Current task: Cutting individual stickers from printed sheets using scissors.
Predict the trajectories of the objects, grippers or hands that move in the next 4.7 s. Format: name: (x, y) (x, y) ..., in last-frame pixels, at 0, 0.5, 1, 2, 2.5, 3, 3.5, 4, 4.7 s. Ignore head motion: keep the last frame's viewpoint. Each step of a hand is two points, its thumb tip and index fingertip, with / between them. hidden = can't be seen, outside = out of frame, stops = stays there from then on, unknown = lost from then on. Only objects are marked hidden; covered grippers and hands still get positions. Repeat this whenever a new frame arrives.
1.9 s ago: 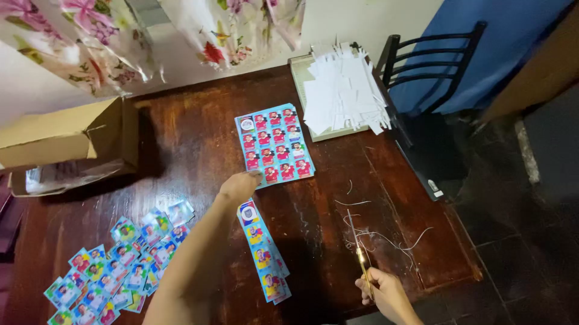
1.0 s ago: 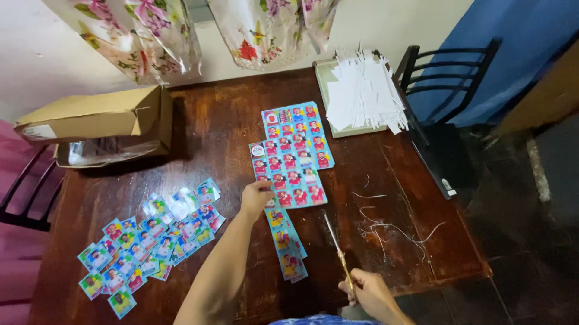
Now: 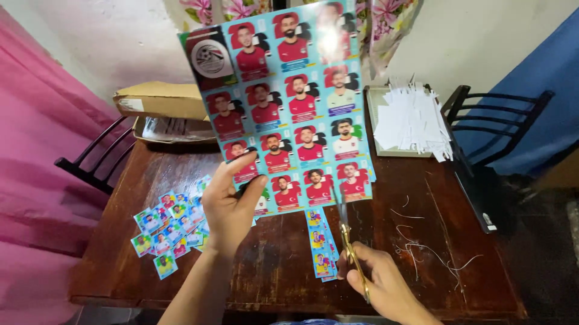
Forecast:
sticker sheet of red-shirted players with round crest: (285, 113) (283, 114) (281, 117) (282, 119) (282, 118) (280, 117) (278, 121) (292, 158) (296, 164)
left hand: (264, 178)/(253, 156) (265, 177)/(252, 154) (261, 178)/(250, 156) (262, 181)/(251, 158) (263, 180)/(251, 157) (263, 179)/(250, 157) (262, 182)/(249, 160) (271, 208)/(263, 184) (274, 216)/(267, 194)
right hand: (345, 274)/(344, 269) (343, 269)/(343, 261) (341, 266)/(339, 259) (343, 266)/(340, 261) (339, 268)/(345, 269) (338, 266)/(348, 272) (338, 266)/(347, 272) (343, 255)/(332, 257) (338, 259)/(342, 263)

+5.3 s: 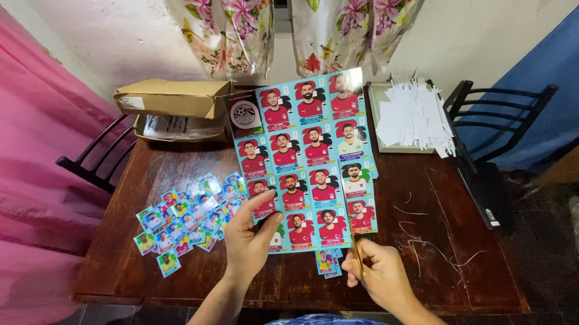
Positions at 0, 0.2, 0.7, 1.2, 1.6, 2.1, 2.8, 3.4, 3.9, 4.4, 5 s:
gold-handled scissors: (352, 235) (350, 230) (355, 218) (358, 222) (359, 225) (357, 226) (361, 221) (359, 220) (351, 223) (329, 232) (363, 254)
sticker sheet of red-shirted players with round crest: (303, 164) (303, 165) (315, 185) (318, 190) (319, 190) (315, 191) (324, 222) (323, 220) (316, 224) (300, 230) (282, 138)
left hand: (281, 217)/(272, 194) (280, 217)/(273, 193) (289, 233)/(283, 209) (292, 237)/(287, 213) (294, 237)/(288, 214) (289, 237)/(282, 210) (293, 241)/(288, 209) (292, 240)/(286, 209) (291, 241)/(285, 212) (286, 240)/(282, 221) (282, 176)/(271, 145)
right hand: (343, 262)/(350, 267) (345, 260)/(351, 266) (355, 247)/(345, 238) (350, 246)/(346, 238) (347, 246)/(352, 249) (345, 247)/(357, 253) (354, 236)/(343, 225) (349, 234)/(345, 227) (340, 234)/(343, 239) (318, 228)/(324, 240) (361, 288)/(362, 286)

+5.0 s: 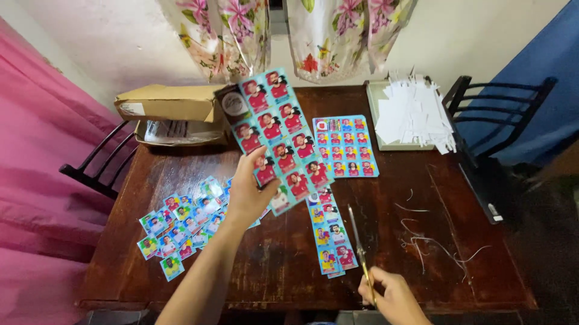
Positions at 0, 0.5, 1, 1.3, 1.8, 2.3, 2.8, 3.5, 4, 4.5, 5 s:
gold-handled scissors: (361, 255) (365, 254) (367, 245) (367, 243) (365, 243) (365, 244) (364, 245) (359, 243) (358, 244) (353, 247) (349, 249)
sticker sheet of red-shirted players with round crest: (274, 141) (303, 139) (321, 144) (320, 144) (320, 145) (317, 144) (315, 145) (313, 149) (313, 153) (311, 159) (313, 176)
left hand: (275, 179)/(263, 148) (300, 195)/(288, 155) (312, 200)/(303, 158) (308, 200)/(300, 158) (310, 201)/(299, 157) (306, 202)/(296, 158) (306, 204)/(295, 160) (305, 206)/(292, 163) (303, 209)/(292, 167) (301, 213)/(291, 171) (300, 225)/(292, 183)
right hand: (360, 288)/(362, 287) (373, 294)/(371, 292) (385, 288)/(372, 291) (388, 290)/(371, 290) (385, 291)/(368, 289) (383, 291)/(365, 284) (380, 293)/(364, 285) (362, 293)/(368, 291) (359, 291)/(369, 296) (368, 292)/(364, 296) (365, 288)/(357, 293)

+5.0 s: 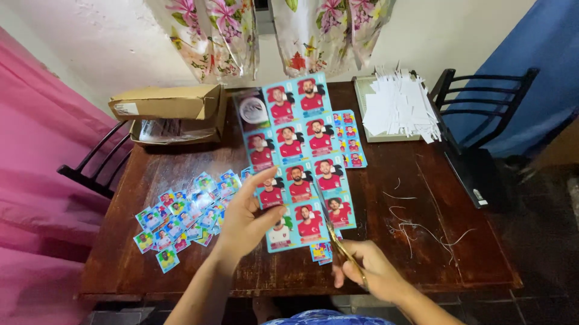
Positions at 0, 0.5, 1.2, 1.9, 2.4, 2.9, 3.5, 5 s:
gold-handled scissors: (331, 231) (339, 241) (339, 243) (325, 234) (337, 233) (341, 236) (336, 238) (329, 231)
sticker sheet of red-shirted players with round crest: (294, 162) (304, 176) (299, 176) (289, 186) (309, 210) (314, 208) (308, 211) (305, 235)
left hand: (283, 210)/(275, 170) (293, 224)/(286, 186) (291, 224)/(283, 185) (272, 201)/(265, 172) (294, 224)/(290, 193) (298, 221)/(294, 191) (293, 225)/(289, 195) (299, 242)/(296, 216)
right hand: (345, 266)/(340, 273) (338, 267)/(335, 267) (331, 265)/(337, 270) (333, 269)/(338, 274) (336, 253)/(328, 250) (334, 256)/(341, 260) (328, 259)/(337, 261) (320, 236)/(322, 244)

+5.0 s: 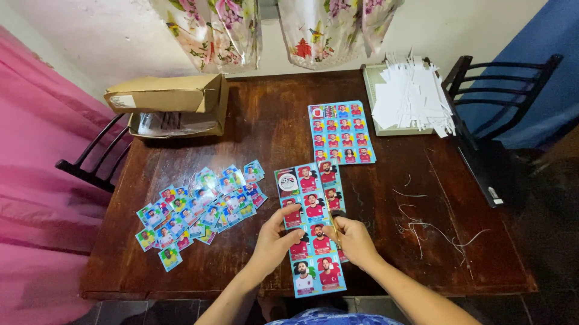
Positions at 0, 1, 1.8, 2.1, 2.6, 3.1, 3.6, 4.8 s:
gold-handled scissors: (333, 224) (331, 231) (341, 215) (342, 216) (342, 216) (340, 217) (329, 232) (330, 240)
sticker sheet of red-shirted players with round crest: (308, 227) (280, 115) (307, 107) (308, 106) (306, 106) (303, 110) (292, 137) (306, 176)
left hand: (303, 234)/(300, 208) (292, 182)/(281, 156) (315, 183)/(306, 151) (317, 184)/(307, 150) (317, 185)/(307, 151) (315, 189)/(303, 154) (291, 175)/(285, 147) (304, 210)/(300, 180)
right hand: (324, 228)/(325, 236) (335, 266)/(340, 269) (350, 258)/(345, 256) (349, 257)/(344, 254) (343, 259)/(350, 258) (338, 260)/(352, 263) (335, 274)/(348, 273) (328, 272)/(335, 272)

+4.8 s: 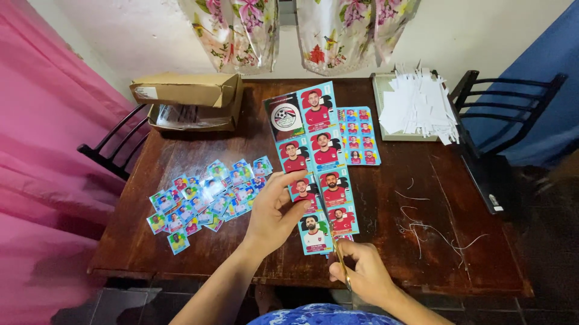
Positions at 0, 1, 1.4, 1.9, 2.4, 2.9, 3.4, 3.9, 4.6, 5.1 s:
gold-handled scissors: (332, 237) (328, 237) (330, 227) (336, 234) (336, 234) (333, 228) stops
sticker sheet of red-shirted players with round crest: (312, 172) (304, 174) (318, 194) (324, 204) (325, 203) (322, 207) (321, 230) (321, 226) stops
left hand: (308, 204)/(306, 175) (295, 192)/(290, 165) (304, 197)/(301, 172) (314, 209)/(311, 182) (315, 208)/(312, 180) (304, 184)/(302, 162) (315, 202)/(313, 180) (315, 200)/(313, 179) (316, 206)/(315, 191) (315, 217)/(310, 200)
right hand: (328, 266)/(335, 268) (324, 265)/(340, 269) (334, 261)/(331, 259) (329, 259)/(335, 261) (327, 258)/(337, 261) (328, 262)/(340, 263) (327, 240)/(325, 239) (325, 239)/(339, 248) (324, 231)/(329, 242) (325, 223)/(331, 234)

